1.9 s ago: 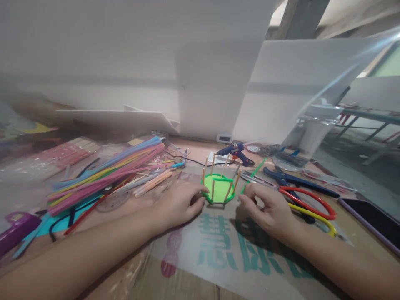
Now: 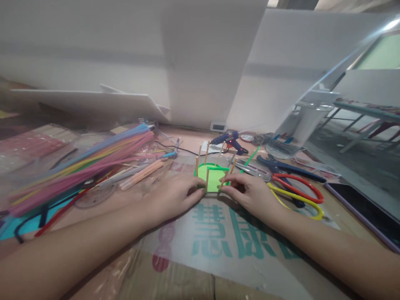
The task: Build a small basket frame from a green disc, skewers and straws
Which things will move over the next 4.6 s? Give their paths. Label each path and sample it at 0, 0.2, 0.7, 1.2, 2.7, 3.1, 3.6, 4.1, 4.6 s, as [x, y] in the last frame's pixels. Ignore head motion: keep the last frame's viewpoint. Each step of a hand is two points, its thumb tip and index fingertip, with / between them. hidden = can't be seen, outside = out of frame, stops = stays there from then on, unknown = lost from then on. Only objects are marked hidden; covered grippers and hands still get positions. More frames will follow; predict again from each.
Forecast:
left hand: [203, 191]/[206, 188] [197, 181]/[199, 177] [215, 182]/[227, 164] [218, 188]/[227, 172] [220, 192]/[228, 170] [205, 168]/[215, 150] [195, 161]/[211, 155] [216, 187]/[229, 172] [198, 160]/[211, 138]
right hand: [222, 187]/[220, 184] [221, 189]/[218, 191] stops

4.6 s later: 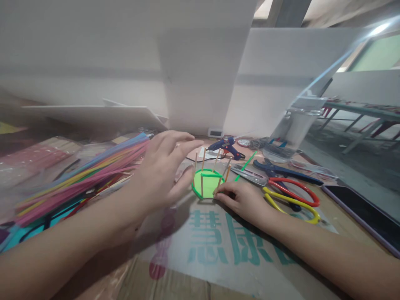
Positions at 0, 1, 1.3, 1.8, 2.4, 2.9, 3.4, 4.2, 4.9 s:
long green pipe cleaner: [246, 166] [246, 166] [246, 166] [246, 166] [244, 172] [242, 168] [338, 168] [283, 169] [268, 172]
left hand: [192, 167]/[202, 147] [202, 191]/[204, 195] [203, 193]/[206, 197] [187, 181]/[188, 186] [199, 194]/[193, 195] [199, 197]/[198, 198] [199, 198]/[198, 199] [188, 170]/[190, 173] [191, 173]/[195, 172]
right hand: [215, 195]/[213, 198] [216, 194]/[213, 198] [215, 194]/[212, 196] [225, 182]/[228, 190] [236, 187]/[230, 186] [247, 167]/[244, 169] [290, 193]/[273, 176] [221, 169]/[215, 172] [213, 172]/[208, 173]

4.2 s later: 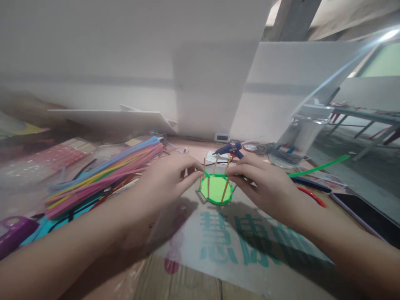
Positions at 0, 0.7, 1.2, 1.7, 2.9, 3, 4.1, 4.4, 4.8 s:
long green pipe cleaner: [292, 175] [278, 177] [277, 180] [279, 180] [240, 198] [241, 198] [258, 181] [243, 184] [232, 177]
left hand: [200, 173]/[201, 176] [202, 175]/[206, 175] [202, 175]/[205, 176] [202, 176]/[207, 177] [204, 177]/[207, 179] [204, 177]/[207, 179] [206, 175]/[209, 176] [211, 179]/[216, 178] [205, 175]/[209, 170]
right hand: [232, 173]/[226, 176] [224, 176]/[219, 176] stops

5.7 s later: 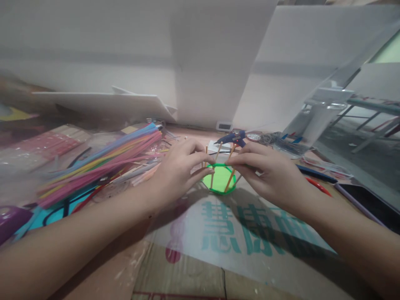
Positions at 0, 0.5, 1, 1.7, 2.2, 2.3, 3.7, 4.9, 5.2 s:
long green pipe cleaner: [241, 167] [241, 169] [242, 168] [252, 169] [254, 171] [254, 171] [279, 156] [275, 164] [276, 165]
left hand: [213, 169]/[215, 162] [213, 169]/[214, 162] [212, 169]/[214, 164] [210, 168]/[213, 164] [209, 167]/[212, 164] [209, 167]/[213, 164] [273, 163]/[273, 157] [262, 162]/[257, 169] [261, 162]/[254, 169]
right hand: [236, 164]/[225, 166] [238, 166]/[223, 167] [237, 168]/[222, 167] [240, 167]/[235, 171] [240, 168]/[235, 170] [241, 168]/[236, 170] [279, 152]/[278, 158] [277, 163]/[276, 166] [280, 168]/[272, 168]

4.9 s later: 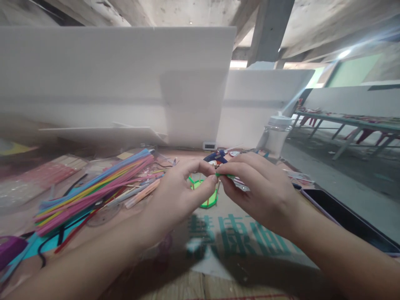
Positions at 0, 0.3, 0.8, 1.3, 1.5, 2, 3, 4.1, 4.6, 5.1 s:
long green pipe cleaner: [230, 177] [230, 177] [260, 179] [245, 155] [271, 153] [249, 170] [254, 167] [213, 192] stops
short green pipe cleaner piece: hidden hidden hidden hidden hidden hidden hidden [193, 153] [186, 152] [178, 184]
red and yellow handled scissors: hidden hidden [261, 198] [264, 181] [260, 182] [243, 199] [241, 204] [259, 185] [249, 193] [235, 194]
left hand: [216, 176]/[215, 181] [215, 176]/[213, 182] [203, 159]/[200, 165] [206, 155]/[201, 161] [204, 151]/[199, 162] [222, 168]/[216, 174] [220, 172]/[214, 179] [194, 156]/[191, 158] [188, 155]/[186, 158] [186, 175]/[182, 180]
right hand: [224, 176]/[221, 178] [223, 179]/[218, 180] [258, 192]/[252, 189] [254, 180]/[252, 174] [244, 183]/[245, 164] [227, 208]/[225, 177] [238, 224]/[222, 185] [252, 180]/[256, 176] [252, 185]/[252, 180] [220, 164]/[219, 159]

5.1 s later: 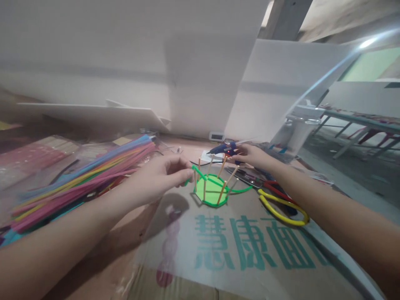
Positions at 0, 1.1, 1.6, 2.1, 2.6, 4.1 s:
short green pipe cleaner piece: [188, 180] hidden hidden [208, 196] stops
blue hot glue gun: [226, 149] hidden [236, 175] hidden hidden hidden
left hand: [199, 170]/[191, 176] [203, 205]/[208, 207] [203, 198]/[205, 200] [211, 199]/[206, 202] stops
right hand: [230, 157]/[229, 152] [254, 173]/[263, 176] [260, 177]/[260, 174] unknown

